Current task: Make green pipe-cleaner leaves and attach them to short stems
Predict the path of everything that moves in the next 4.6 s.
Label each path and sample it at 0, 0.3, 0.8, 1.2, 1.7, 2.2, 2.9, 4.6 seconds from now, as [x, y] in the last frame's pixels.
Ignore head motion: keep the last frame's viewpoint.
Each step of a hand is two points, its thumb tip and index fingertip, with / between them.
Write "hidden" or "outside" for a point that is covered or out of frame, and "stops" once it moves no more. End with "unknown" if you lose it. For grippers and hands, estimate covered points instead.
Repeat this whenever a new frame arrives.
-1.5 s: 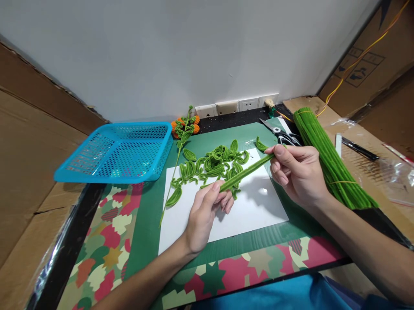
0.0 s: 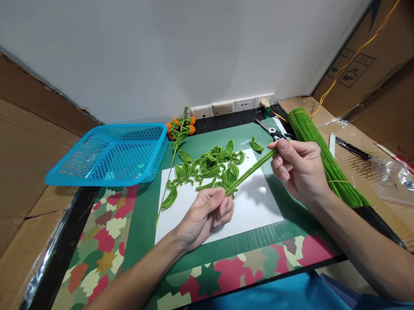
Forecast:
folded green pipe cleaner: [251, 171] [250, 172] [248, 172] [249, 170] [246, 175] [245, 174] [242, 174] [247, 177]
left hand: [227, 190]/[218, 216] [226, 191]/[217, 219] [226, 188]/[213, 211] [227, 188]/[216, 210] [231, 191]/[237, 208] [233, 192]/[241, 203] [235, 193]/[238, 207] [249, 186]/[246, 206]
right hand: [278, 140]/[270, 150] [276, 140]/[268, 149] [275, 139]/[267, 150] [275, 139]/[267, 149] [260, 153]/[256, 165] [234, 189]/[242, 196] [252, 153]/[256, 161] [237, 202]/[229, 193]

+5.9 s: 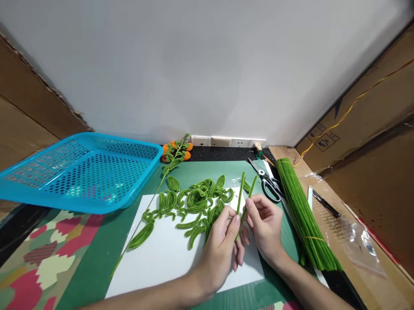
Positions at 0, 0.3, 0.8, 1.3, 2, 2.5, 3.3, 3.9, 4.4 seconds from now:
folded green pipe cleaner: [243, 208] [242, 220] [240, 223] [240, 220] [249, 224] [254, 227] [262, 219] [236, 224] [235, 218]
left hand: [244, 214]/[242, 230] [239, 210]/[235, 223] [235, 209]/[236, 221] [245, 218]/[245, 235] [256, 235]/[239, 258] [262, 241]/[251, 255] [251, 226]/[249, 251] [234, 211]/[240, 214] [231, 208]/[232, 218]
right hand: [246, 202]/[246, 213] [256, 200]/[257, 211] [262, 200]/[262, 213] [250, 210]/[250, 216] [245, 211]/[242, 222] [243, 224]/[243, 234] [249, 201]/[253, 225] [254, 197]/[249, 204] [248, 200]/[237, 191]

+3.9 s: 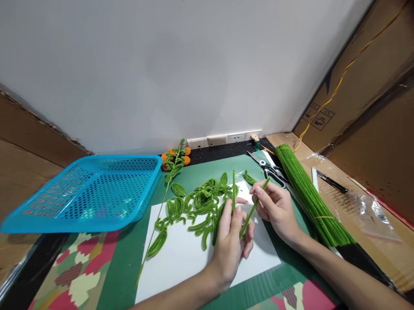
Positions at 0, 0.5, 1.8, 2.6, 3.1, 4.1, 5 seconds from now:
folded green pipe cleaner: [243, 217] [241, 211] [257, 210] [261, 206] [258, 204] [253, 208] [254, 205]
left hand: [239, 205]/[246, 206] [235, 202]/[239, 211] [238, 205]/[244, 224] [243, 207]/[249, 226] [250, 211]/[254, 229] [247, 212]/[253, 233] [248, 212]/[246, 236]
right hand: [255, 188]/[252, 196] [250, 192]/[239, 186] [264, 197]/[256, 202] [248, 214]/[248, 210] [248, 212]/[252, 212] [253, 214]/[251, 208] [251, 211]/[255, 208]

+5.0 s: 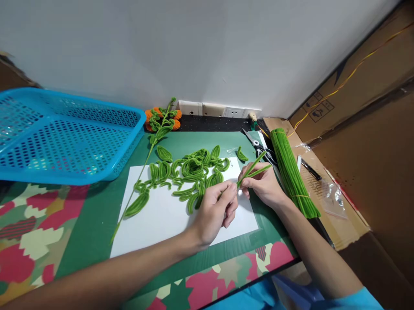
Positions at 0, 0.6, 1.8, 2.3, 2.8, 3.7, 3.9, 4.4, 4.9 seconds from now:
folded green pipe cleaner: [243, 178] [237, 180] [247, 195] [262, 220] [262, 226] [265, 232] [265, 234] [265, 227] [265, 230]
left hand: [238, 183]/[231, 205] [237, 182]/[234, 199] [249, 195]/[245, 211] [264, 222]/[254, 237] [268, 233]/[254, 244] [274, 242]/[257, 251] [273, 242]/[255, 250] [272, 232]/[256, 244] [270, 237]/[254, 243]
right hand: [241, 183]/[243, 182] [237, 182]/[238, 186] [260, 198]/[249, 195] [273, 216]/[270, 221] [282, 223]/[273, 227] [275, 237]/[271, 235] [272, 238]/[267, 235] [279, 238]/[265, 229] [280, 235]/[271, 229]

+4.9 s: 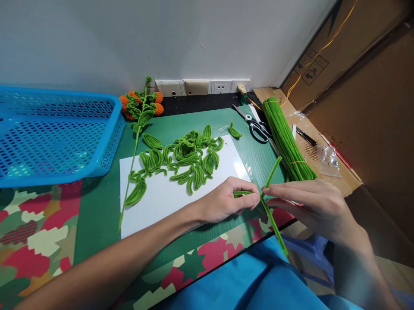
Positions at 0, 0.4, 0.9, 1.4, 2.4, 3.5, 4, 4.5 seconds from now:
folded green pipe cleaner: [261, 197] [261, 196] [260, 197] [261, 198] [259, 192] [270, 191] [268, 187] [268, 193]
left hand: [266, 202]/[252, 210] [266, 203]/[252, 211] [267, 201]/[248, 211] [268, 206]/[251, 212] [265, 194]/[251, 206] [286, 191]/[255, 205] [280, 191]/[254, 203] [267, 194]/[248, 210]

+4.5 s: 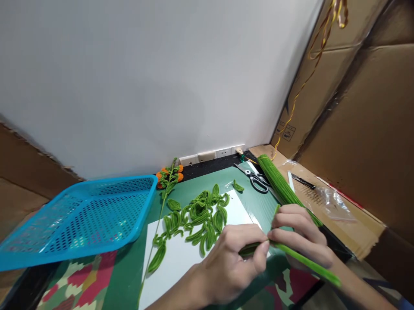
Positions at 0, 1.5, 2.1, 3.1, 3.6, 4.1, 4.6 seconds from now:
folded green pipe cleaner: [272, 244] [271, 248] [265, 242] [265, 237] [262, 234] [257, 220] [241, 188]
left hand: [270, 244]/[258, 261] [271, 249]/[255, 263] [258, 238]/[252, 248] [257, 244]/[250, 257] [260, 236]/[251, 251] [256, 220]/[249, 225] [233, 193]/[225, 194]
right hand: [283, 239]/[269, 238] [287, 250]/[270, 245] [260, 229]/[262, 248] [268, 236]/[262, 244] [260, 236]/[268, 249] [252, 220]/[261, 232] [241, 185]/[243, 189]

